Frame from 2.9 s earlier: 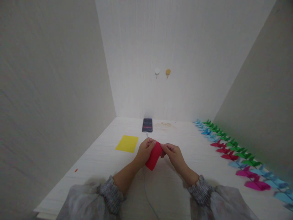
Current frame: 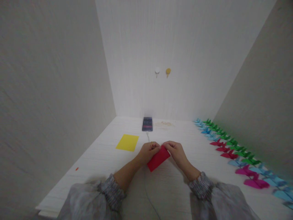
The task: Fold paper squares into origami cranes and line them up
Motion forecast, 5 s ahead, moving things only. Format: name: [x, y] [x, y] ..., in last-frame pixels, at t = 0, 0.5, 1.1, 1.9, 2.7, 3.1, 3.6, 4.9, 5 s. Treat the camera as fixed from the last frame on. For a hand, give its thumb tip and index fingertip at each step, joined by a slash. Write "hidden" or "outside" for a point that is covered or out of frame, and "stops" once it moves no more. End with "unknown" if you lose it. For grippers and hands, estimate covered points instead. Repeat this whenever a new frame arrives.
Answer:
red origami paper: [158, 158] [159, 158] [160, 156] [160, 154] [163, 154] [163, 154] [163, 153] [161, 152] [160, 151]
left hand: [160, 147]/[160, 150] [161, 147]/[161, 151] [161, 147]/[160, 150] [161, 145]/[158, 150] [163, 155]/[160, 149] [163, 154]/[161, 149] [163, 154]/[161, 150] [160, 147]/[159, 149] [159, 146]/[159, 148]
right hand: [165, 144]/[163, 146] [162, 145]/[162, 148] [164, 143]/[163, 146] [165, 141]/[165, 147] [166, 141]/[166, 146] [166, 141]/[167, 145] [163, 145]/[164, 148] [169, 137]/[169, 146] [169, 137]/[167, 144]

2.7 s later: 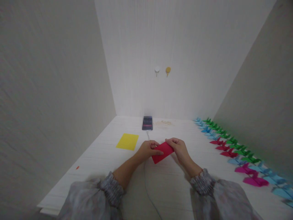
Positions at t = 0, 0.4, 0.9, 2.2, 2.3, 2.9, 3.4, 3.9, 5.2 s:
red origami paper: [163, 152] [163, 152] [163, 152] [161, 151] [160, 149] [162, 151] [167, 151] [160, 143] [162, 149]
left hand: [163, 154]/[160, 147] [163, 153]/[160, 148] [163, 152]/[161, 149] [160, 146]/[159, 148] [159, 145]/[158, 147] [161, 146]/[161, 148] [158, 142]/[158, 145] [157, 139]/[156, 140] [162, 149]/[161, 144]
right hand: [166, 139]/[166, 144] [166, 139]/[167, 144] [163, 144]/[164, 147] [168, 136]/[169, 145] [169, 135]/[167, 143] [164, 142]/[165, 145] [168, 140]/[170, 143] [163, 141]/[160, 141] [162, 142]/[159, 144]

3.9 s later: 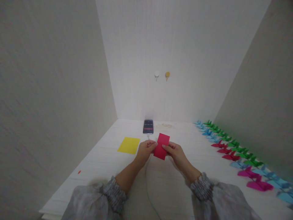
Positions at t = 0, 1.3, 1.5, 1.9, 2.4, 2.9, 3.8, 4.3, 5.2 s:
red origami paper: [162, 147] [163, 153] [165, 149] [165, 149] [166, 150] [166, 150] [166, 150] [167, 152] [160, 156]
left hand: [158, 143]/[157, 144] [163, 153]/[162, 148] [162, 151]/[160, 146] [162, 149]/[162, 145] [164, 152]/[165, 150] [163, 150]/[164, 151] [163, 149]/[164, 150] [164, 150]/[163, 151] [160, 148]/[160, 149]
right hand: [164, 145]/[161, 144] [164, 146]/[161, 147] [166, 144]/[163, 145] [167, 143]/[164, 145] [167, 142]/[165, 145] [167, 142]/[166, 147] [168, 142]/[165, 145] [168, 142]/[166, 148] [163, 148]/[161, 153]

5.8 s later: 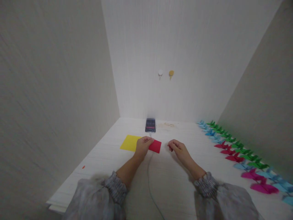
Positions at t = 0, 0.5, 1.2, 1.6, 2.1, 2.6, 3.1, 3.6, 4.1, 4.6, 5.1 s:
red origami paper: [155, 146] [163, 149] [158, 154] [161, 152] [161, 153] [161, 153] [160, 155] [161, 156] [160, 154] [157, 150] [161, 158]
left hand: [154, 140]/[154, 141] [160, 142]/[162, 142] [158, 146]/[159, 147] [159, 146]/[160, 149] [160, 145]/[160, 149] [161, 145]/[161, 149] [161, 146]/[161, 148] [163, 147]/[162, 149] [161, 146]/[161, 148] [159, 143]/[159, 145] [163, 149]/[163, 152]
right hand: [169, 143]/[168, 147] [167, 145]/[166, 149] [162, 151]/[160, 144] [165, 148]/[161, 148] [166, 149]/[163, 145] [168, 150]/[165, 147] [166, 146]/[163, 148] [165, 147]/[164, 151] [166, 147]/[165, 151] [173, 141]/[173, 144] [165, 149]/[164, 152]

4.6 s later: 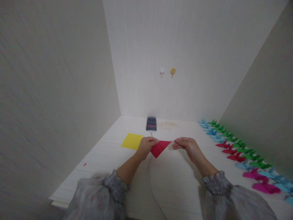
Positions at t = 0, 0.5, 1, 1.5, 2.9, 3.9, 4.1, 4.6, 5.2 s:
red origami paper: [158, 148] [162, 156] [158, 147] [167, 143] [161, 151] [161, 149] [161, 152] stops
left hand: [160, 141]/[160, 143] [164, 147]/[164, 150] [159, 140]/[158, 142] [158, 137]/[157, 141] [159, 145]/[160, 147] [160, 142]/[160, 144] [161, 146]/[162, 148] stops
right hand: [175, 140]/[174, 143] [166, 148]/[165, 151] [172, 141]/[172, 144] [170, 144]/[167, 144] [168, 149]/[162, 147] [168, 145]/[162, 142] [165, 146]/[162, 150] stops

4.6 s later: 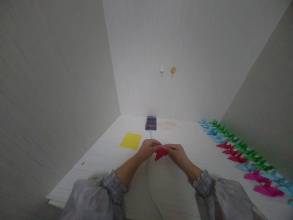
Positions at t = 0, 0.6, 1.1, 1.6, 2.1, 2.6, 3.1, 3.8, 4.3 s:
red origami paper: [161, 153] [161, 153] [160, 153] [155, 147] [160, 154] [157, 146] [162, 147] [163, 145] [162, 143]
left hand: [162, 146]/[162, 147] [162, 146]/[162, 147] [160, 146]/[160, 147] [156, 142]/[156, 143] [162, 147]/[162, 148] [156, 141]/[156, 142] [159, 143]/[159, 140] [162, 142]/[160, 142] [160, 140]/[157, 139]
right hand: [164, 147]/[161, 149] [163, 147]/[161, 148] [163, 147]/[162, 152] [170, 144]/[171, 147] [163, 147]/[162, 150] [169, 142]/[169, 146] [163, 147]/[162, 148] [162, 147]/[161, 145] [164, 144]/[162, 142]

